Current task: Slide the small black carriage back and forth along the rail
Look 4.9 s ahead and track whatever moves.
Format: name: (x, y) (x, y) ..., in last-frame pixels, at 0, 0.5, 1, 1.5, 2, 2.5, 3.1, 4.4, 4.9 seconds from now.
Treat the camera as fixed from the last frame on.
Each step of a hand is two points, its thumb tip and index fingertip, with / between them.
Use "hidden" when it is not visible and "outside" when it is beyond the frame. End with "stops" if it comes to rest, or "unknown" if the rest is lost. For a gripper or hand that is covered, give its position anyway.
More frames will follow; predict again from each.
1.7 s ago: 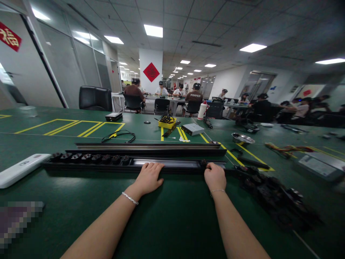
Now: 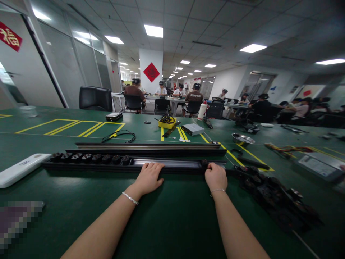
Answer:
right hand: (211, 170)/(207, 170) (211, 170)/(208, 170) (213, 171)/(208, 168) (214, 172)/(209, 168) (214, 172)/(209, 169) (215, 172)/(210, 168) (216, 172)/(210, 169) stops

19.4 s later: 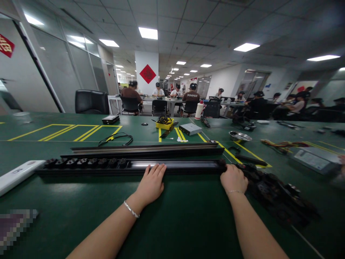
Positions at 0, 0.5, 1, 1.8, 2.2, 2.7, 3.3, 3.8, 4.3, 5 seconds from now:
right hand: (229, 171)/(225, 166) (228, 171)/(225, 166) (223, 170)/(219, 158) (220, 173)/(216, 163) (221, 173)/(217, 163) (222, 173)/(218, 162) (223, 172)/(219, 162) (223, 172)/(220, 162) (225, 173)/(221, 162) (228, 173)/(223, 162)

